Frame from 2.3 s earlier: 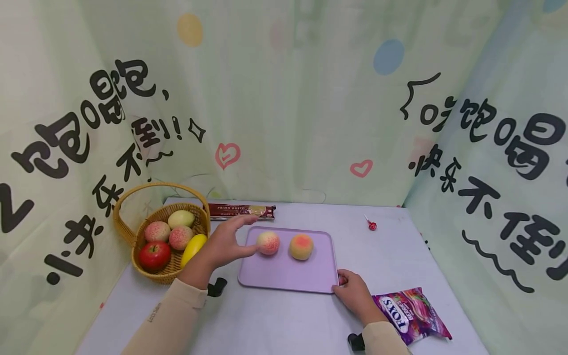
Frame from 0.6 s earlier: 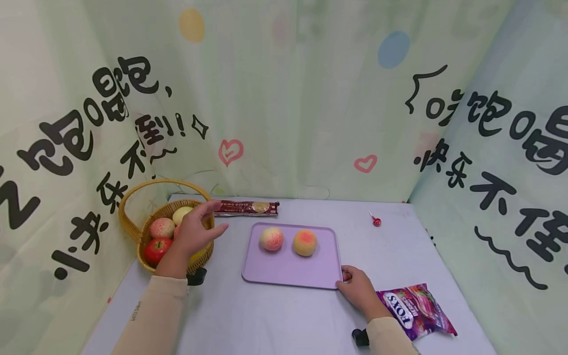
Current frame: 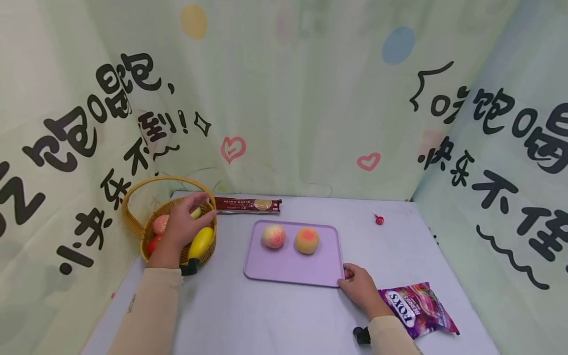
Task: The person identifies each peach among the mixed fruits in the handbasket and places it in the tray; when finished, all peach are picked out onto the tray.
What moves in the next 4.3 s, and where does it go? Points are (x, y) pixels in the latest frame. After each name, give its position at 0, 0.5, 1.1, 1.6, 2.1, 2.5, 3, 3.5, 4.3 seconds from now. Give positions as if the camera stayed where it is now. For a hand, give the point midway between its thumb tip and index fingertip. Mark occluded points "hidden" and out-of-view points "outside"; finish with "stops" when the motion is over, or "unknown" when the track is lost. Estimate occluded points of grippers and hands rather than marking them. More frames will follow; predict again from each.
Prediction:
left hand: (222, 203) (215, 201) (210, 203) (210, 205) (208, 210) (207, 215) (208, 218) (206, 220) (205, 232)

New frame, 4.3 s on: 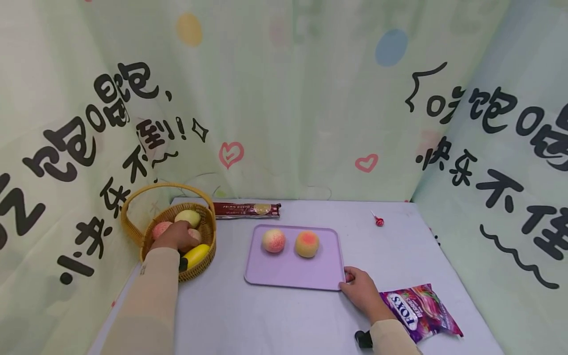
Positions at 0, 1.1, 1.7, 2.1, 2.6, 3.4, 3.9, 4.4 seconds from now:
pink and cream peach: (191, 238) (189, 226) (188, 226) (188, 230) (189, 232) (193, 233) (202, 231) (217, 235)
left hand: (204, 237) (203, 223) (201, 222) (201, 224) (202, 226) (207, 227) (216, 227) (232, 231)

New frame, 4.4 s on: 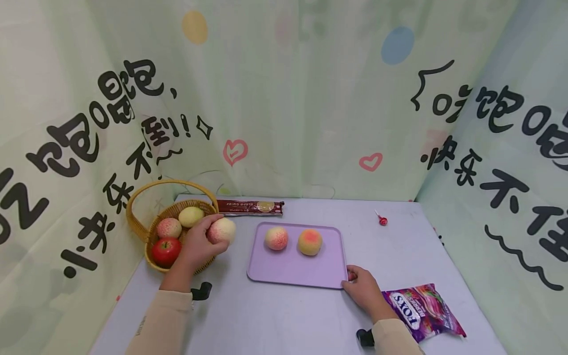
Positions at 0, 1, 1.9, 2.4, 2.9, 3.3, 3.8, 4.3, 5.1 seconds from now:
pink and cream peach: (221, 232) (251, 241) (260, 251) (262, 256) (263, 263) (266, 263) (267, 265) (266, 265) (261, 262)
left hand: (235, 229) (263, 236) (273, 245) (274, 251) (277, 257) (279, 259) (281, 259) (281, 255) (279, 249)

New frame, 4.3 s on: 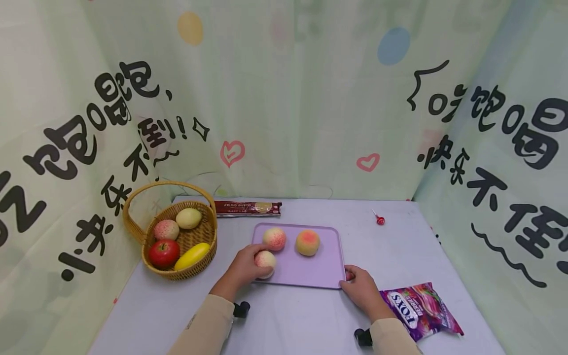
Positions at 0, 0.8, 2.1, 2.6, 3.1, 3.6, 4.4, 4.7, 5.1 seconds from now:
left hand: (280, 255) (277, 248) (247, 232) (227, 225) (214, 221) (203, 212) (190, 208) (188, 210) (187, 213)

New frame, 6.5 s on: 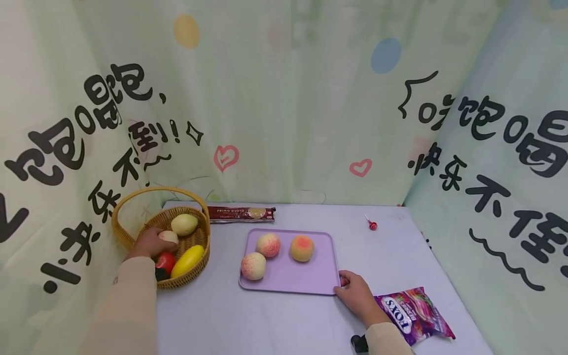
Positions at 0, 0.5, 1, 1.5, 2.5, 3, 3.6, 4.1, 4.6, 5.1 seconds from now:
pink and cream peach: (167, 241) (169, 241) (169, 237) (167, 230) (166, 221) (167, 221) (182, 220) (206, 221) (235, 230) (255, 240)
left hand: (181, 238) (184, 239) (185, 233) (181, 224) (180, 217) (182, 217) (195, 216) (220, 219) (248, 226) (268, 236)

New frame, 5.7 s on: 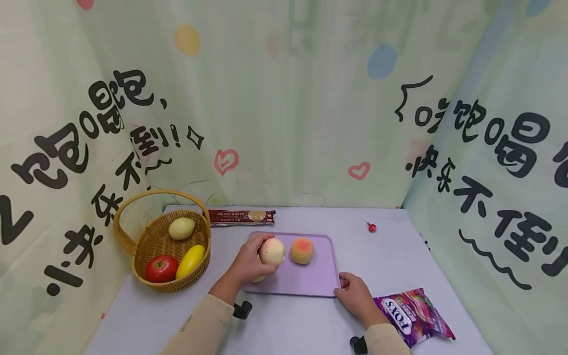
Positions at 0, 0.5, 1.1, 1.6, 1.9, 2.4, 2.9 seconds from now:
pink and cream peach: (272, 252) (282, 259) (294, 267) (297, 268) (298, 269) stops
left hand: (285, 249) (294, 256) (304, 264) (308, 266) stops

